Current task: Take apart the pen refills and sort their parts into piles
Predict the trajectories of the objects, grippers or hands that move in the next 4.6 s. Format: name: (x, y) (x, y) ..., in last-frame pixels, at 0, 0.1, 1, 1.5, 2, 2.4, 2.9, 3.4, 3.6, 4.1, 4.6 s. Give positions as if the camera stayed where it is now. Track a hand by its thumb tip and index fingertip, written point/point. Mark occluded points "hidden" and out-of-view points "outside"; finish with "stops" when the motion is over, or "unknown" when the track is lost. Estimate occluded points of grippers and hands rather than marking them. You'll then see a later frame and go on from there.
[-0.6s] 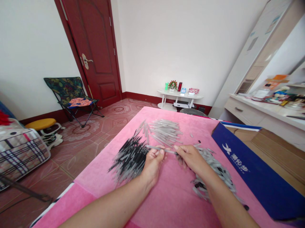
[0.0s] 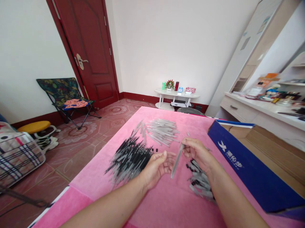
translucent gray pen: (177, 161) (175, 165) (163, 150) (162, 149) (162, 149) (163, 150) (163, 153) (163, 154) (166, 154) hidden hidden
clear pen cap: hidden hidden hidden (183, 150) (181, 149) (181, 149) (179, 153) (176, 155) (174, 157) hidden hidden
left hand: (167, 153)/(176, 156) (173, 160)/(179, 165) (163, 150)/(164, 148) (160, 149)/(161, 148) (161, 149)/(161, 148) (162, 149)/(161, 148) (163, 152)/(160, 153) (164, 152)/(162, 152) (167, 153)/(166, 152) (165, 150)/(170, 153) (165, 150)/(171, 159)
right hand: (183, 141)/(184, 146) (178, 144)/(181, 151) (196, 162)/(193, 162) (184, 149)/(183, 150) (181, 149)/(181, 152) (178, 155)/(177, 152) (180, 157)/(176, 157) (177, 158)/(175, 158) (174, 159)/(174, 159) unknown

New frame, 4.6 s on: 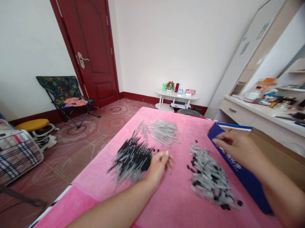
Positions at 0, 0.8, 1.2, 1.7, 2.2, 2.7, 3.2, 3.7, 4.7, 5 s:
translucent pen barrel: hidden (170, 146) (147, 136) (146, 135) (151, 137) (156, 144) (160, 145) (159, 149) stops
black ink refill: hidden hidden hidden (151, 164) (181, 139) (180, 141) (170, 143) hidden hidden hidden
left hand: (168, 151)/(174, 160) (169, 152)/(172, 155) (150, 133)/(154, 134) (147, 131)/(149, 132) (150, 135)/(152, 135) (157, 140)/(158, 140) (160, 144)/(161, 143) (161, 148)/(161, 149) stops
right hand: (216, 141)/(218, 143) (178, 152)/(179, 154) (162, 162)/(160, 163) (154, 169)/(151, 170) (185, 140)/(186, 138) (184, 142)/(186, 140) (176, 145)/(174, 140) (192, 162)/(193, 162) (176, 148)/(177, 149) (176, 149)/(176, 148)

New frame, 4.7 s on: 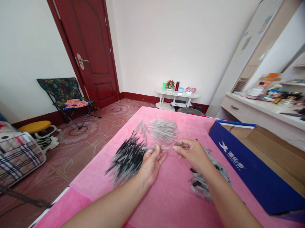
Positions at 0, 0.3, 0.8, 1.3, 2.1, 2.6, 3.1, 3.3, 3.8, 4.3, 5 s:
translucent pen barrel: (157, 148) (157, 148) (158, 149) (158, 150) (159, 151) (159, 150) (160, 151) (164, 153) (168, 156) (172, 157) (172, 154)
small black pen end plug: (177, 146) (174, 148) (173, 148) (174, 150) (174, 151) (173, 151) (174, 156) (165, 167) (161, 169) (161, 169) (160, 166)
clear pen cap: hidden hidden hidden hidden hidden hidden hidden hidden hidden (188, 139) (182, 142)
left hand: (158, 148)/(159, 147) (158, 148)/(159, 148) (160, 149)/(160, 148) (162, 150)/(161, 148) (162, 150)/(162, 149) (162, 150)/(162, 148) (163, 150)/(163, 149) (164, 150)/(168, 149) (167, 154)/(168, 148) (170, 158)/(173, 154) (169, 156)/(171, 152)
right hand: (175, 148)/(176, 149) (174, 149)/(174, 147) (173, 150)/(174, 148) (175, 145)/(177, 155) (173, 150)/(176, 155) (172, 149)/(176, 159) (172, 149)/(175, 161) (180, 146)/(181, 152) (192, 153)/(189, 154) (188, 139)/(188, 139) (182, 142)/(181, 141)

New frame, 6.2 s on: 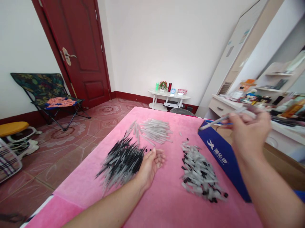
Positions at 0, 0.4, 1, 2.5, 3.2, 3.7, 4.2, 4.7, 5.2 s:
translucent pen barrel: hidden hidden hidden (132, 132) (169, 161) (150, 146) stops
black ink refill: hidden hidden hidden (142, 165) (190, 135) (179, 139) (175, 139) hidden hidden
left hand: (155, 149)/(162, 153) (156, 149)/(163, 153) (160, 152)/(166, 162) (133, 131)/(137, 131) (166, 158)/(171, 162) (152, 146)/(154, 145) stops

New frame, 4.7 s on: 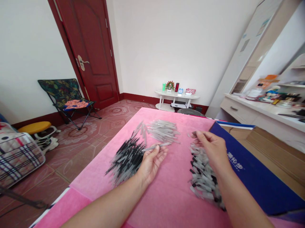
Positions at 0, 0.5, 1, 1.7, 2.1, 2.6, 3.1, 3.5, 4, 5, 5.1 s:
small black pen end plug: hidden hidden hidden (178, 146) (176, 147) (175, 148) (174, 149) (173, 149) (172, 150) stops
right hand: (197, 134)/(193, 134) (195, 147)/(195, 148) (195, 162)/(194, 161) (179, 148)/(178, 146) (177, 148)/(177, 146) (176, 150)/(176, 147) (174, 146)/(177, 154) (174, 147)/(175, 152) (173, 146)/(175, 155) (173, 148)/(177, 158) (172, 150)/(176, 158)

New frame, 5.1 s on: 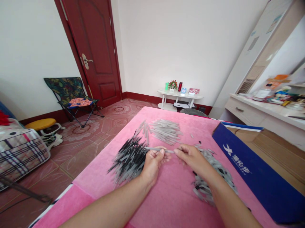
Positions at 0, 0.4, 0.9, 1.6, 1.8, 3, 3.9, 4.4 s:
translucent pen barrel: (161, 150) (160, 150) (168, 153) (176, 157) (176, 156) (176, 159) hidden hidden
small black pen end plug: (175, 151) (173, 160) (166, 170) hidden hidden hidden hidden hidden
clear pen cap: hidden hidden (202, 153) (194, 147) (194, 146) (187, 154) hidden hidden
left hand: (165, 150)/(166, 150) (162, 149)/(164, 151) (168, 152)/(174, 154) (174, 158)/(180, 160) (174, 158)/(180, 160) (175, 159)/(177, 167) (173, 155)/(180, 161) (179, 163)/(181, 175)
right hand: (176, 150)/(180, 159) (172, 151)/(174, 166) (203, 159)/(203, 158) (194, 146)/(192, 146) (194, 146)/(192, 145) (184, 152)/(186, 153) unknown

